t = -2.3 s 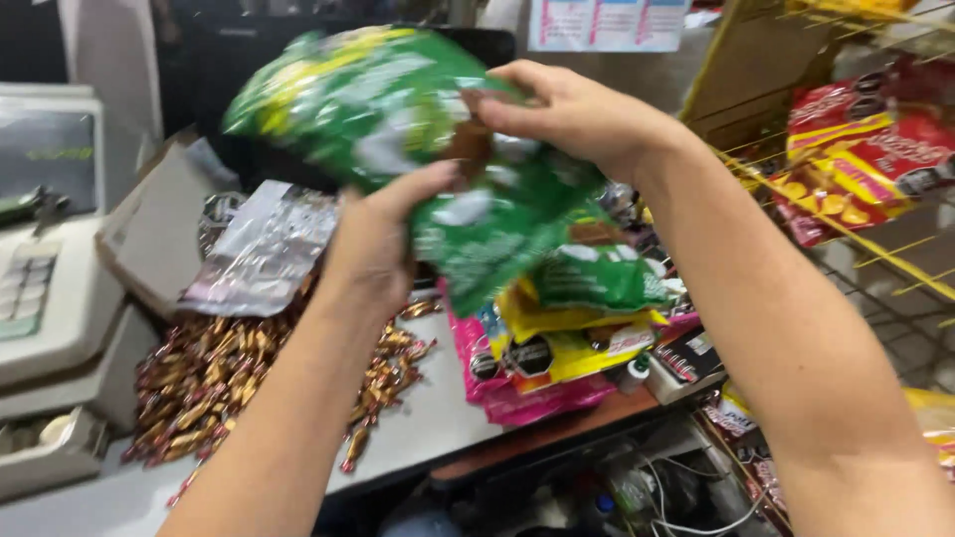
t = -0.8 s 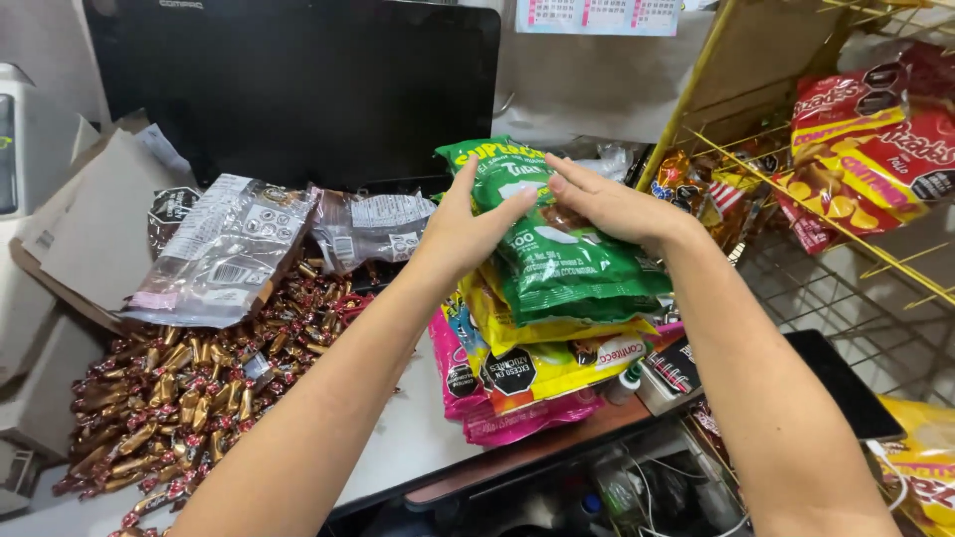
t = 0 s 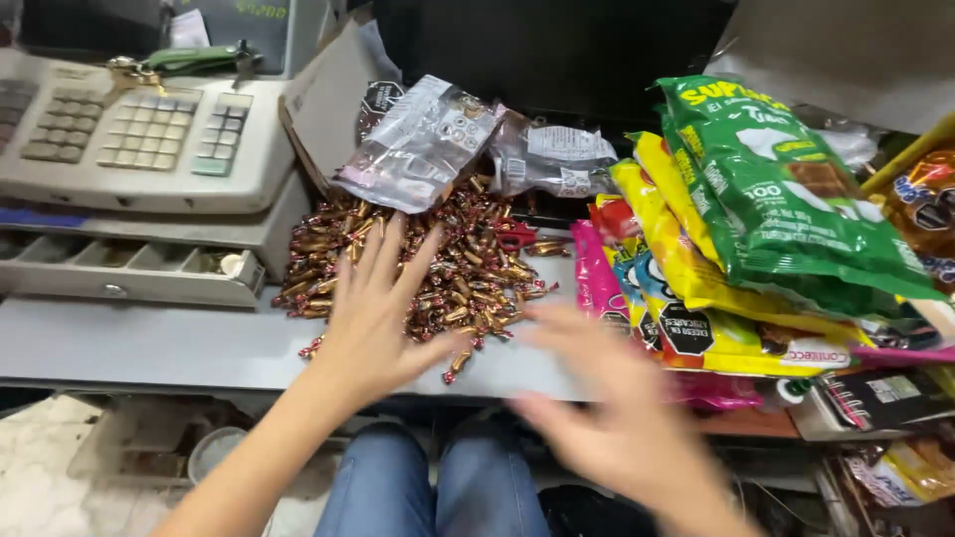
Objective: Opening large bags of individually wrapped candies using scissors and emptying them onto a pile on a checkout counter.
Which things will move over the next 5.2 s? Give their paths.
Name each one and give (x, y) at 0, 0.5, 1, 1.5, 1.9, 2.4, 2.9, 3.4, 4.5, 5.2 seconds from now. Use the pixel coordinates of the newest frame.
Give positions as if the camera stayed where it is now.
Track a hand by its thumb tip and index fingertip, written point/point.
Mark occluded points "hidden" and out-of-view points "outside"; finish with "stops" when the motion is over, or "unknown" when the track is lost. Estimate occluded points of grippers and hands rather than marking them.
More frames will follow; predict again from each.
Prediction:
red-handled scissors: (515, 236) (512, 223) (507, 205) (786, 440) hidden hidden hidden hidden hidden hidden
empty silver and brown candy bag: (418, 143) (418, 143) (418, 143) (418, 143) (418, 143) (418, 143) (418, 143) (418, 143) (414, 174) (362, 287)
pile of gold-wrapped candies: (425, 268) (406, 270) (396, 268) (430, 266) (430, 266) (430, 266) (430, 266) (416, 281) (324, 204) (324, 204)
left hand: (467, 336)/(433, 228) (431, 374)/(378, 271) (497, 353)/(469, 268) (499, 340)/(457, 263) (497, 337)/(456, 268) (498, 337)/(459, 266) (503, 328)/(481, 265) (409, 335)/(351, 267) (372, 235)/(355, 207) (325, 283)/(246, 222)
right hand: (529, 387)/(540, 311) (510, 259)/(505, 212) (525, 238)/(515, 204) (778, 480)/(790, 449) (731, 411)/(725, 392) (729, 416)/(721, 393) (787, 468)/(777, 452) (452, 323)/(459, 287) (464, 229)/(471, 213) (521, 159)/(566, 164)

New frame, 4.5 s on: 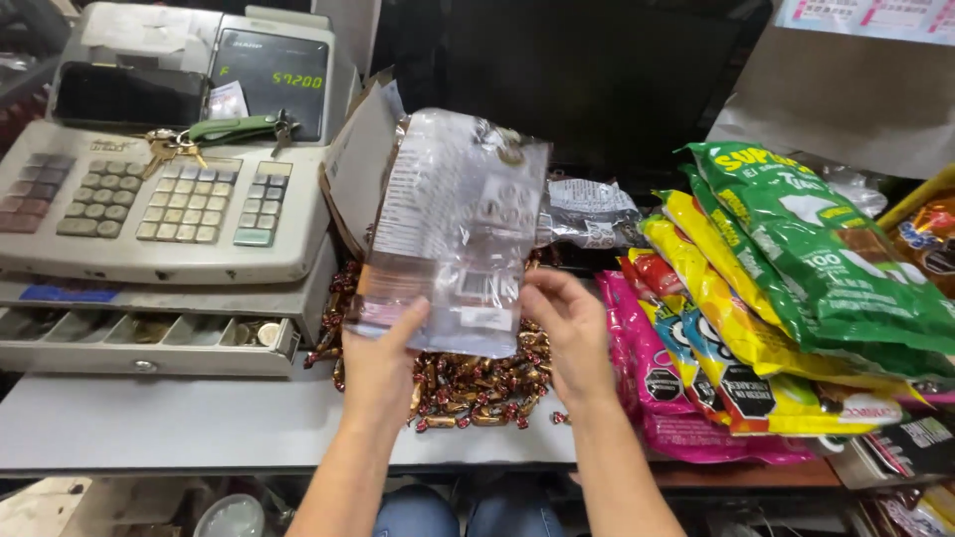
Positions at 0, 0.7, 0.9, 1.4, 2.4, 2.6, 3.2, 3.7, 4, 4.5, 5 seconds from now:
empty silver and brown candy bag: (452, 231) (403, 349) (392, 353) (445, 403) (466, 403) (475, 446) (444, 441) (387, 423) (437, 418) hidden hidden
crumpled empty silver and brown candy bag: (586, 213) (576, 206) (558, 204) (467, 321) (482, 352) (479, 363) (422, 381) (324, 380) (387, 328) hidden hidden
empty brown coffee candy bag: (460, 199) (460, 199) (460, 199) (460, 199) (460, 199) (460, 199) (460, 199) (465, 168) (531, 103) outside outside
left hand: (428, 303)/(404, 272) (384, 356)/(300, 295) (362, 356)/(361, 330) (425, 358)/(431, 339) (422, 410)/(406, 356) (429, 416)/(436, 407) (376, 465)/(340, 422) (314, 465)/(273, 428) (373, 418)/(350, 371) (411, 380)/(443, 369) (443, 454)/(412, 393)
right hand: (523, 295)/(524, 276) (560, 216)/(598, 217) (557, 222)/(587, 221) (490, 380)/(538, 293) (522, 412)/(529, 381) (555, 424)/(598, 321) (533, 220)/(538, 215) (518, 176)/(531, 171) (586, 121)/(599, 131) outside/(542, 533) (539, 433)/(527, 394)

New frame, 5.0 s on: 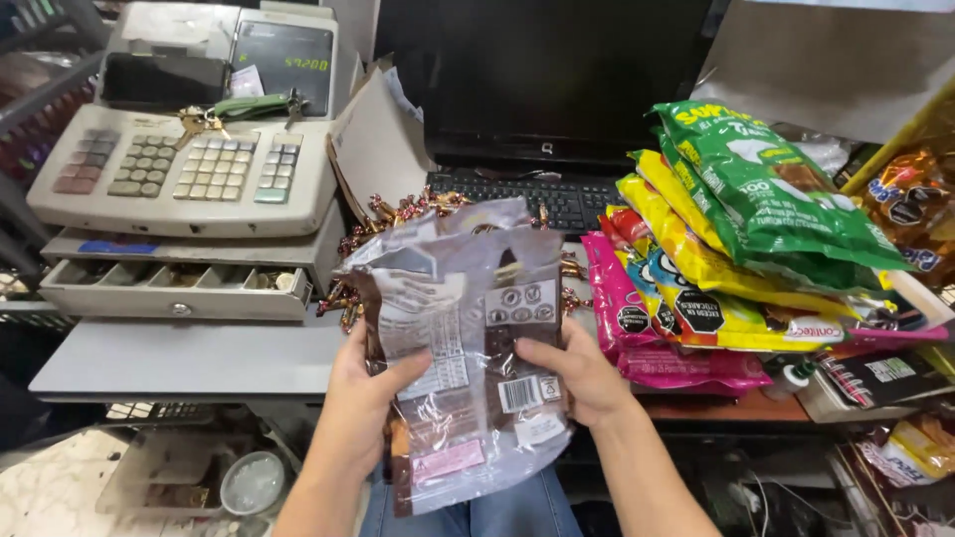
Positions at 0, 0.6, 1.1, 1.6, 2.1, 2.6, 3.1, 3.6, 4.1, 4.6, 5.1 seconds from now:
empty brown coffee candy bag: (466, 365) (459, 397) (480, 405) (481, 341) (473, 327) (455, 250) (431, 235) (426, 202) (431, 218) (406, 222) (449, 231)
thin brown wrapper strip: (515, 175) (515, 175) (515, 175) (515, 175) (515, 175) (521, 175) (525, 175) (527, 175) (506, 185) (510, 135) (448, 192)
left hand: (432, 361)/(408, 318) (393, 382)/(388, 378) (433, 300)/(458, 267) (469, 336)/(464, 308) (466, 326)/(456, 303) (453, 302)/(429, 269) (452, 266)/(428, 262) (452, 248)/(439, 253) (448, 260)/(433, 255) (421, 256)/(406, 251) (474, 255)/(443, 238)
right hand: (516, 348)/(510, 325) (575, 349)/(561, 318) (495, 412)/(488, 370) (492, 338)/(495, 306) (536, 346)/(509, 346) (476, 282)/(496, 263) (518, 172)/(523, 163) (510, 196)/(501, 172) (520, 200)/(508, 195) (511, 175)/(507, 159) (467, 260)/(449, 227)

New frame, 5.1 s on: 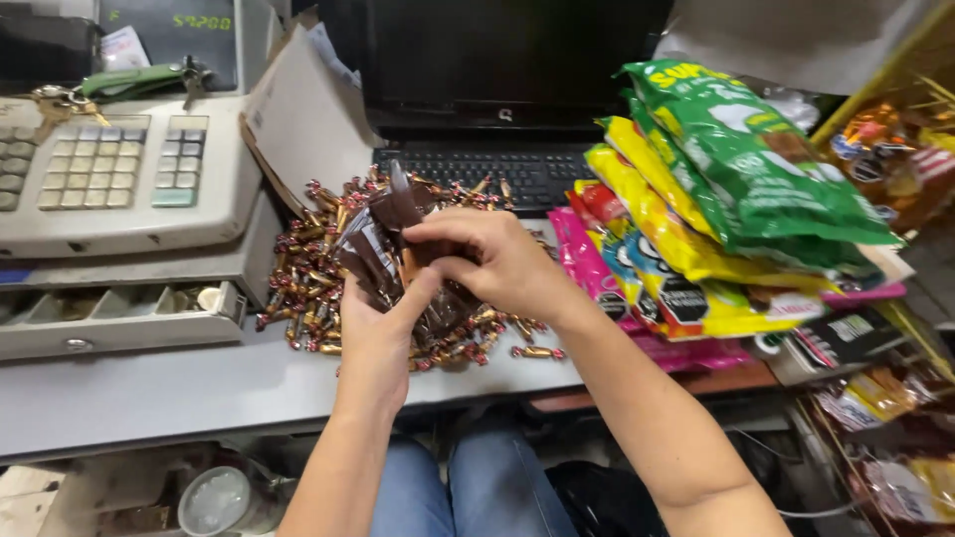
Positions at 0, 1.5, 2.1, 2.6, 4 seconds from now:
empty brown coffee candy bag: (406, 261) (296, 333) (388, 352) (285, 369) (469, 402)
silver wrapper strip: hidden (518, 183) (430, 410) (332, 380) (489, 457)
pile of gold-wrapped candies: (395, 272) (395, 272) (395, 272) (409, 273) (413, 281)
left hand: (438, 266)/(399, 242) (319, 342)/(283, 325) (418, 362)/(382, 328) (326, 375)/(284, 357) (449, 422)/(432, 388)
right hand: (430, 270)/(405, 233) (540, 168)/(546, 145) (412, 311)/(400, 290) (370, 287)/(367, 249) (493, 410)/(474, 379)

